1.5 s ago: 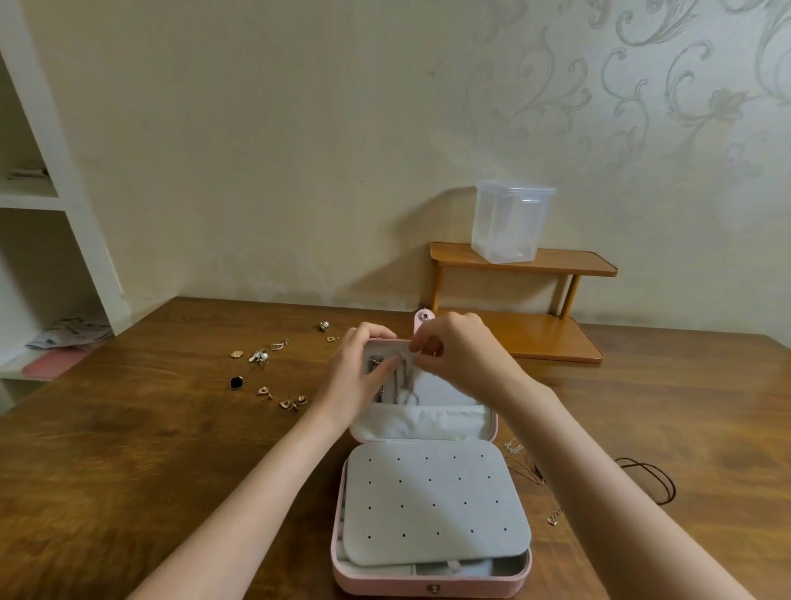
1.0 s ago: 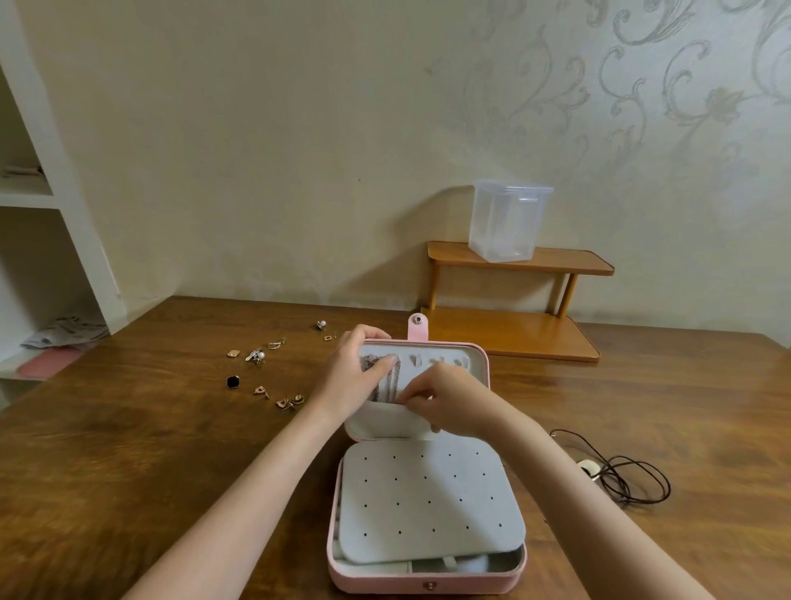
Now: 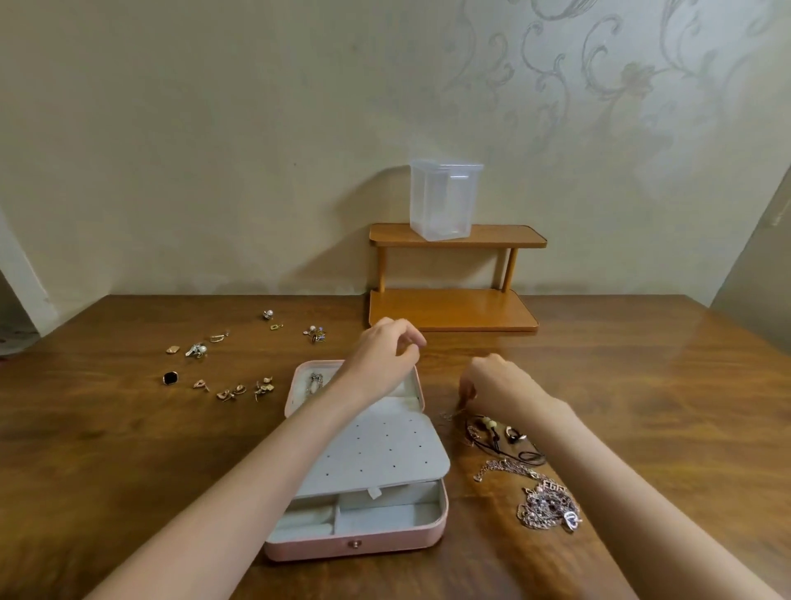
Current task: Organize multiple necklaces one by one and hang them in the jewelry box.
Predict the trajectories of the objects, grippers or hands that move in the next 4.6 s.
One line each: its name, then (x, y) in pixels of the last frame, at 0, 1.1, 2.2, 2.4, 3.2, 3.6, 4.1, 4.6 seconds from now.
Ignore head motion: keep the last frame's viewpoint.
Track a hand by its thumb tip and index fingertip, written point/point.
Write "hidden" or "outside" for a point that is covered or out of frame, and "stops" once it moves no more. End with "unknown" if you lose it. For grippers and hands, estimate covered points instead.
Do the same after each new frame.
thin gold pendant necklace: (462, 412) (480, 368) (403, 278) (396, 282) (396, 283) (391, 304) (367, 313) (358, 307)
left hand: (412, 337)/(425, 338) (475, 330)/(482, 331) (319, 236)/(326, 249) (321, 216)/(325, 228) (372, 182)/(393, 179) (383, 206)/(397, 202) (346, 209)/(349, 198) (299, 357)/(303, 345)
right hand: (471, 391)/(462, 391) (458, 314)/(459, 317) (469, 280)/(464, 277) (451, 314)/(450, 304) (417, 358)/(406, 326) (398, 382)/(381, 356) (364, 228)/(354, 240) (366, 222)/(354, 230)

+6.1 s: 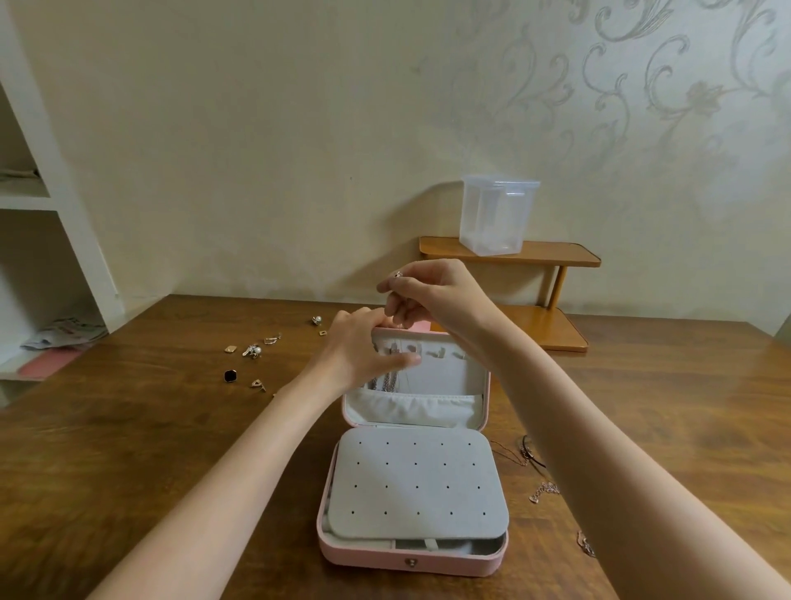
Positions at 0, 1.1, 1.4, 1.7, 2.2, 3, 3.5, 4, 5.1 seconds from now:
thin gold pendant necklace: (399, 344) (407, 369) (383, 363) (392, 357) (395, 362) (392, 373) (392, 396) stops
thin rose-gold charm necklace: (508, 453) (508, 453) (508, 453) (508, 453) (508, 453) (508, 453) (508, 453) (499, 452) (572, 320)
left hand: (431, 352)/(399, 341) (387, 352)/(397, 320) (390, 366)/(397, 362) (381, 342)/(376, 343) (379, 348)/(382, 339) (380, 347)/(393, 341) (377, 355)/(393, 354) (392, 350)/(410, 352) (522, 364)/(536, 364)
right hand: (392, 280)/(378, 293) (419, 350)/(416, 364) (383, 364)/(378, 383) (414, 307)/(398, 319) (418, 329)/(413, 344) (415, 369)/(399, 369) (465, 334)/(449, 343) (501, 439)/(494, 434) (560, 257)/(562, 261)

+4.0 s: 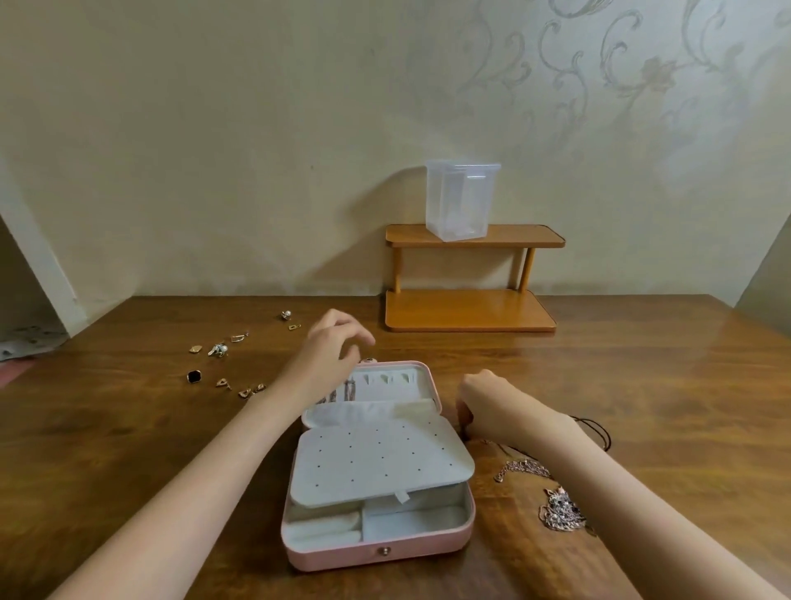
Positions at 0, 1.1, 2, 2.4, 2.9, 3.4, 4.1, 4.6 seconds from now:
thin rose-gold charm necklace: (466, 435) (530, 299) (489, 305) (470, 302) (453, 322) (465, 327) (438, 338) (446, 329)
left hand: (356, 341)/(374, 342) (478, 346)/(492, 346) (480, 366)/(480, 335) (432, 322)/(430, 342) (395, 302)/(401, 325) (403, 342)/(416, 358) (372, 293)/(376, 312) (395, 348)/(394, 375)
right hand: (468, 422)/(461, 417) (512, 238)/(513, 242) (487, 225)/(479, 228) (503, 239)/(492, 242) (494, 315)/(489, 314) (486, 285)/(481, 286) (456, 361)/(463, 375) (494, 310)/(496, 323)

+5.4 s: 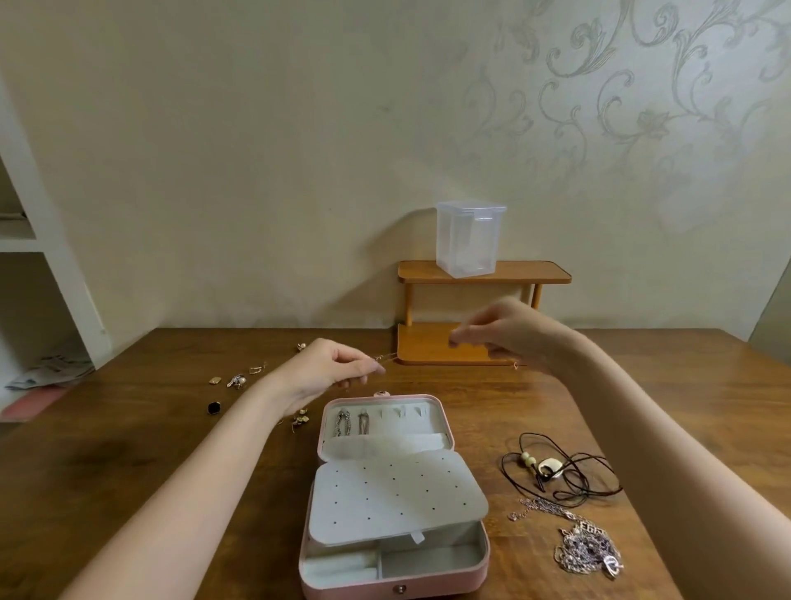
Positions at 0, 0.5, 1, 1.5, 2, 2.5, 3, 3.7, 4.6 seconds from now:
thin rose-gold charm necklace: (423, 350) (461, 358) (423, 334) (388, 351) (376, 343) (386, 332) (388, 375) (394, 382) (390, 397)
left hand: (378, 369)/(387, 376) (329, 401)/(344, 409) (339, 354)/(349, 361) (340, 349)/(350, 349) (342, 349)/(357, 342) (343, 349)/(359, 347) (375, 354)/(382, 361) (392, 363)/(382, 367) (401, 377)/(376, 354)
right hand: (449, 334)/(448, 348) (430, 295)/(433, 298) (410, 260)/(412, 264) (382, 288)/(385, 293) (379, 271)/(382, 277) (376, 256)/(378, 260) (381, 307)/(385, 310) (418, 342)/(426, 347) (380, 381)/(385, 386)

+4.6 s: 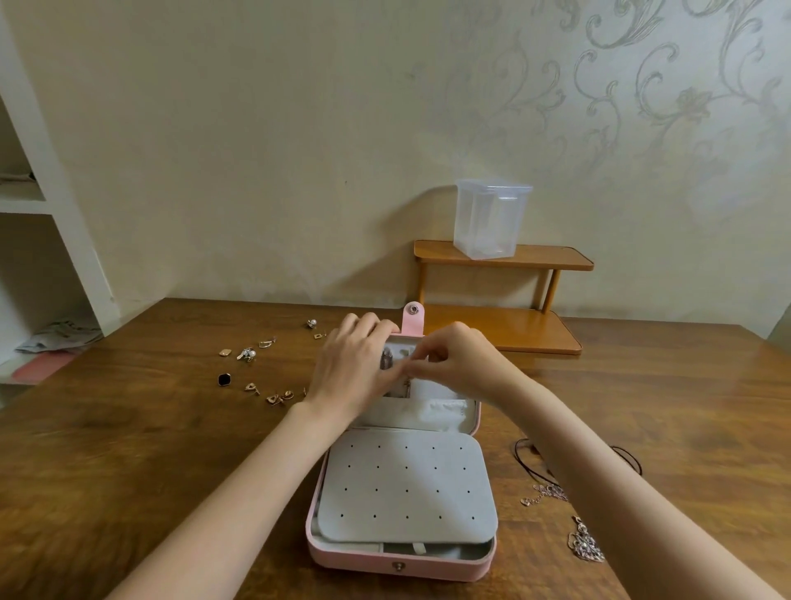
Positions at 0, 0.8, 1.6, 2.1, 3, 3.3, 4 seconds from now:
thin rose-gold charm necklace: (405, 377) (407, 371) (410, 373) (405, 394) stops
silver chain with letter tag: (577, 528) (577, 528) (577, 528) (577, 528) (634, 549) (622, 550) (576, 523)
left hand: (419, 357)/(392, 333) (402, 343)/(398, 331) (402, 333)/(399, 330) (396, 343)/(392, 342) (485, 364)/(491, 370) (563, 430)/(590, 440) (502, 419)/(506, 413)
right hand: (397, 360)/(402, 366) (424, 328)/(437, 338) (414, 346)/(417, 346) (467, 353)/(469, 364) (522, 471)/(530, 476) (535, 366)/(548, 385) (503, 396)/(503, 403)

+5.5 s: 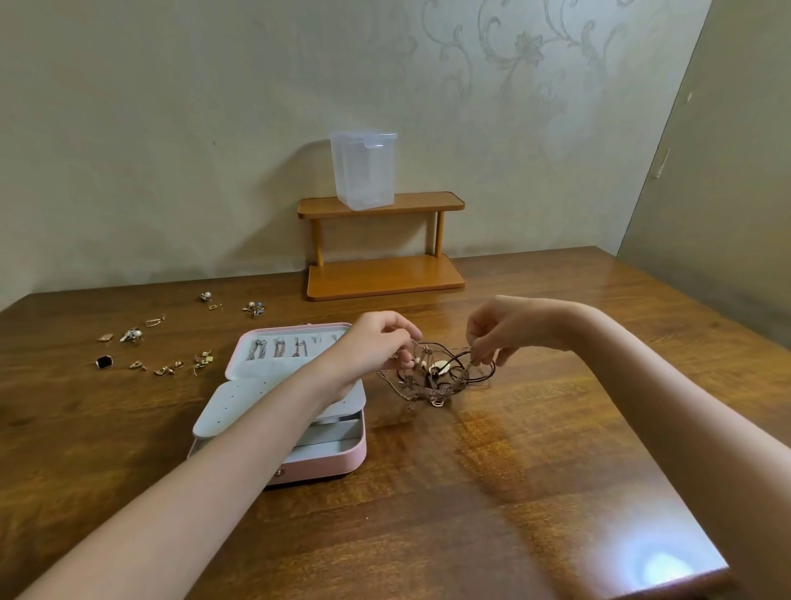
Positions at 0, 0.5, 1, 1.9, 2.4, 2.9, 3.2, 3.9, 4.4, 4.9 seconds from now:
silver chain with letter tag: (426, 390) (423, 382) (465, 459) (454, 447) (491, 430) (493, 432) (480, 440) (418, 442) stops
short silver link chain: hidden hidden (520, 457) (514, 414) (520, 398) (532, 346) (526, 327) (406, 304) (408, 272) (376, 298)
left hand: (402, 339)/(422, 340) (401, 323)/(418, 327) (432, 435)/(438, 435) (437, 471)/(465, 425) (485, 419)/(484, 403) (492, 428)/(490, 429) (502, 408)/(495, 397) (403, 303)/(407, 301) (375, 324)/(382, 327) (370, 288)/(367, 289)
right hand: (473, 353)/(473, 353) (473, 342)/(474, 340) (509, 434)/(506, 444) (515, 396)/(515, 393) (513, 391)/(519, 386) (523, 334)/(523, 334) (515, 308)/(511, 312) (406, 310)/(413, 326) (395, 260)/(391, 261) (377, 275)/(374, 282)

